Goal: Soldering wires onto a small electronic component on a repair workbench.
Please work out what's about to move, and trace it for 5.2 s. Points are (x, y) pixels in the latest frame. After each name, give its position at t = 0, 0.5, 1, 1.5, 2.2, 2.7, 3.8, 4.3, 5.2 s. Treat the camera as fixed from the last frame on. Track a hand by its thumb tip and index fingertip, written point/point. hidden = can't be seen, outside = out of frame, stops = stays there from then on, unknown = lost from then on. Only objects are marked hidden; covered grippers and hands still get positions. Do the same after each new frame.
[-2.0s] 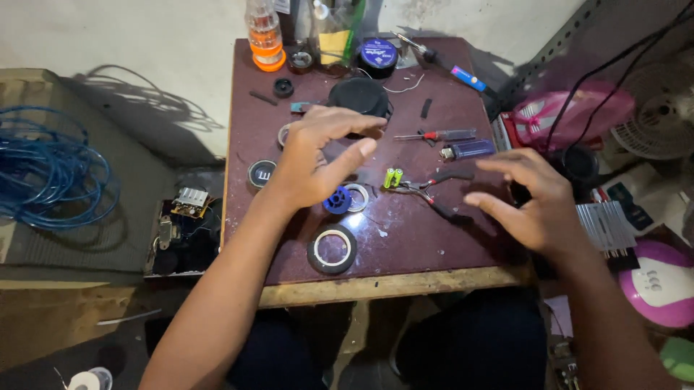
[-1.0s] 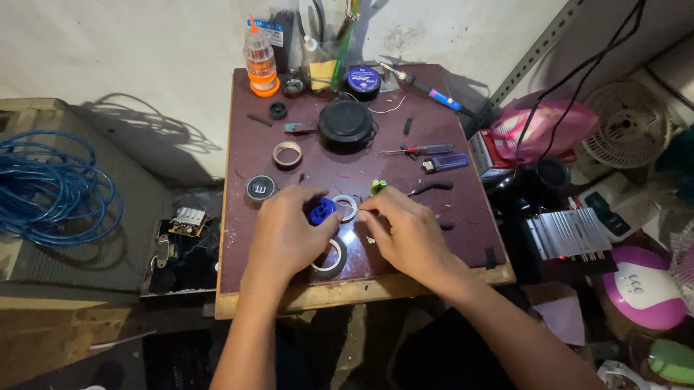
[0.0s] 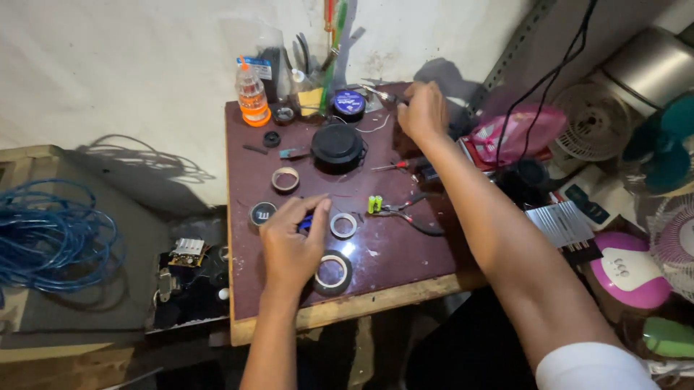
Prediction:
blue-handled soldering iron: (403, 101) (410, 99) (439, 100) (437, 122) (423, 128) (406, 130) (395, 137) stops
blue solder wire spool: (306, 223) (303, 223) (302, 223) (304, 222) (328, 219) (340, 222) stops
left hand: (326, 202)/(332, 200) (322, 202)/(328, 198) (320, 201)/(326, 197) (323, 201)/(329, 200) (355, 206)/(359, 206) (365, 207)/(363, 207) stops
right hand: (402, 107)/(408, 96) (404, 106)/(409, 95) (435, 105)/(429, 89) (445, 128)/(435, 111) (420, 127)/(426, 107) (403, 129)/(395, 120) (390, 134)/(382, 122) stops

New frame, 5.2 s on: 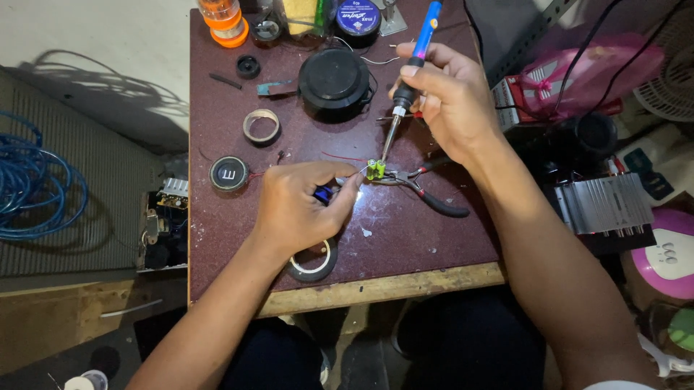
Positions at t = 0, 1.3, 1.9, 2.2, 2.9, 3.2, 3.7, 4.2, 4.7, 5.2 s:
blue-handled soldering iron: (411, 76) (412, 76) (422, 72) (420, 74) (436, 61) (439, 60) (436, 62) (437, 64) stops
blue solder wire spool: (323, 194) (325, 195) (315, 195) (292, 181) (276, 208) (276, 217) (291, 218) hidden hidden hidden
left hand: (357, 177)/(356, 174) (359, 178)/(358, 174) (354, 173)/(355, 170) (325, 152)/(331, 151) (292, 200)/(282, 195) (298, 199)/(291, 199) (306, 207)/(295, 206) (303, 189)/(293, 184) (317, 196)/(294, 160) (322, 194)/(297, 168)
right hand: (405, 71)/(399, 50) (404, 72)/(397, 51) (416, 64)/(409, 44) (415, 65)/(409, 45) (431, 56)/(426, 35) (437, 53)/(425, 37) (435, 55)/(426, 38) (434, 56)/(429, 35) (438, 55)/(433, 35) (441, 56)/(433, 37)

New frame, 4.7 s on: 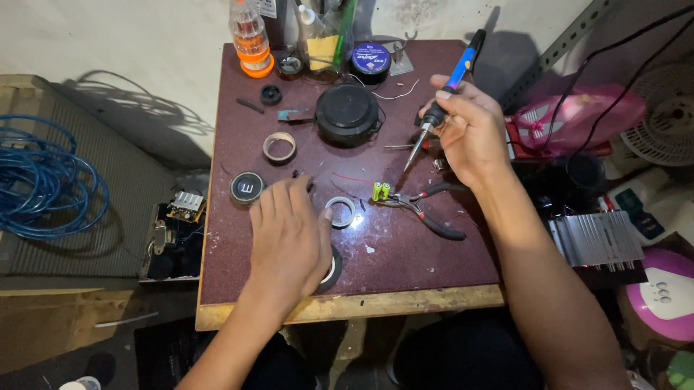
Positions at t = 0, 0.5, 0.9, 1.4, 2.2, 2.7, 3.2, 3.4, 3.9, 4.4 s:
blue-handled soldering iron: (441, 103) (442, 103) (446, 104) (447, 104) (448, 104) (448, 103) (444, 102) (446, 97) (483, 53) (446, 72)
left hand: (327, 213)/(308, 179) (332, 210)/(311, 186) (371, 196)/(372, 182) (377, 195)/(386, 185) (379, 195)/(386, 188) (390, 206)/(384, 180) (388, 213)/(382, 184) (392, 221)/(387, 180) (379, 212)/(359, 187) (370, 213)/(357, 187)
right hand: (440, 96)/(435, 79) (442, 97)/(436, 81) (444, 96)/(435, 83) (447, 96)/(438, 81) (446, 95)/(439, 81) (446, 97)/(438, 82) (444, 97)/(435, 80) (444, 89)/(440, 78) (479, 35)/(467, 50) (446, 63)/(451, 83)

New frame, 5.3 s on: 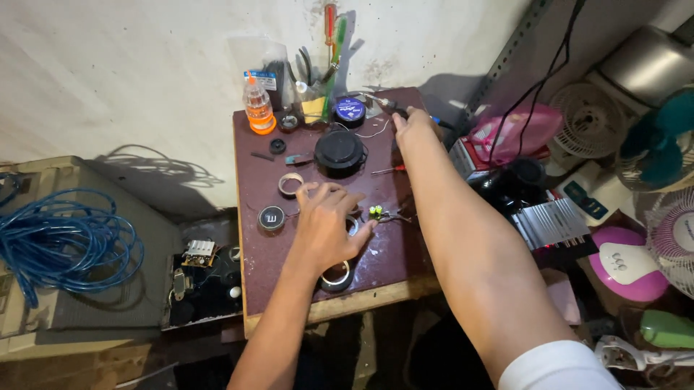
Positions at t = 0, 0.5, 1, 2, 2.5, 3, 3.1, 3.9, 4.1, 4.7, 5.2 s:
small green component with wires: (375, 211) (378, 212) (375, 210) (365, 203) (375, 193) (388, 194) (388, 195) (389, 198) stops
red and black pliers: (401, 217) (401, 217) (401, 217) (404, 201) (394, 164) stops
left hand: (369, 227)/(363, 201) (371, 230)/(367, 201) (376, 227)/(368, 202) (367, 206)/(367, 198) (378, 195)/(371, 170) (394, 195)/(375, 166) (394, 196)/(375, 169) (402, 212)/(380, 177) (400, 209)/(386, 189) (402, 211)/(388, 188) (399, 209)/(391, 195)
right hand: (421, 108)/(416, 122) (417, 108)/(414, 94) (400, 212)/(392, 198) (408, 213)/(409, 182) (380, 200)/(377, 185) (396, 197)/(389, 195) (397, 198)/(390, 193) (395, 200)/(395, 199) (394, 201)/(394, 199) stops

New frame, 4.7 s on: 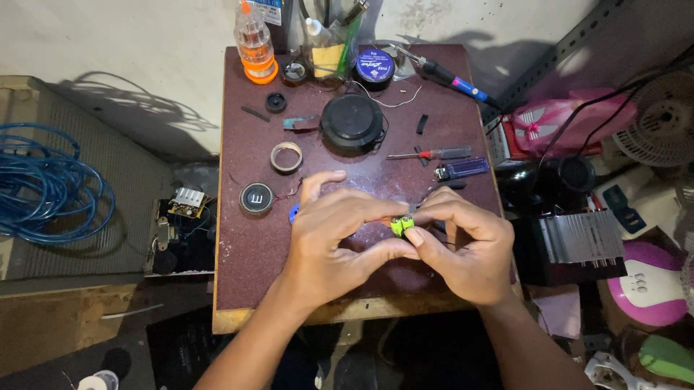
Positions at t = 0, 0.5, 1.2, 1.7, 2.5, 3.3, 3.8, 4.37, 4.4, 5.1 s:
left hand: (418, 247)/(405, 212) (415, 243)/(406, 222) (398, 229)/(397, 197) (391, 237)/(399, 202) (395, 230)/(399, 187) (399, 228)/(394, 181) stops

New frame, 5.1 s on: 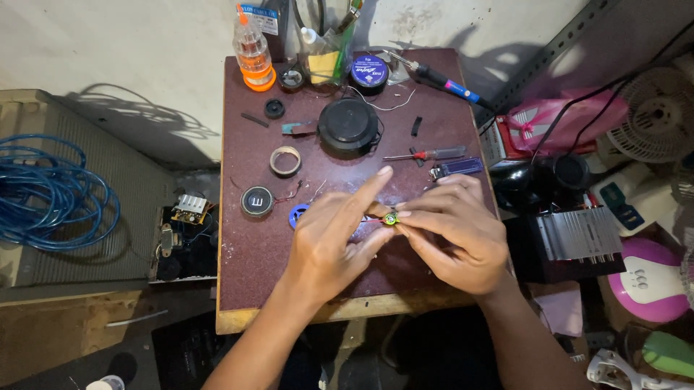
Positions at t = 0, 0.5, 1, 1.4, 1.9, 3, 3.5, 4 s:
small green component with wires: (390, 218) (385, 209) (379, 206) (384, 207) stops
left hand: (397, 224)/(384, 176) (390, 218)/(384, 185) (390, 222)/(382, 203) (384, 218)/(384, 204) (386, 218)/(388, 202) (388, 217)/(387, 203) (382, 221)/(388, 205) (392, 234)/(386, 182)
right hand: (396, 224)/(399, 218) (448, 159)/(448, 150) (433, 90)/(444, 67) (453, 213)/(447, 194) (440, 235)/(429, 204) (436, 235)/(426, 188) (435, 238)/(424, 188) (440, 118)/(445, 99)

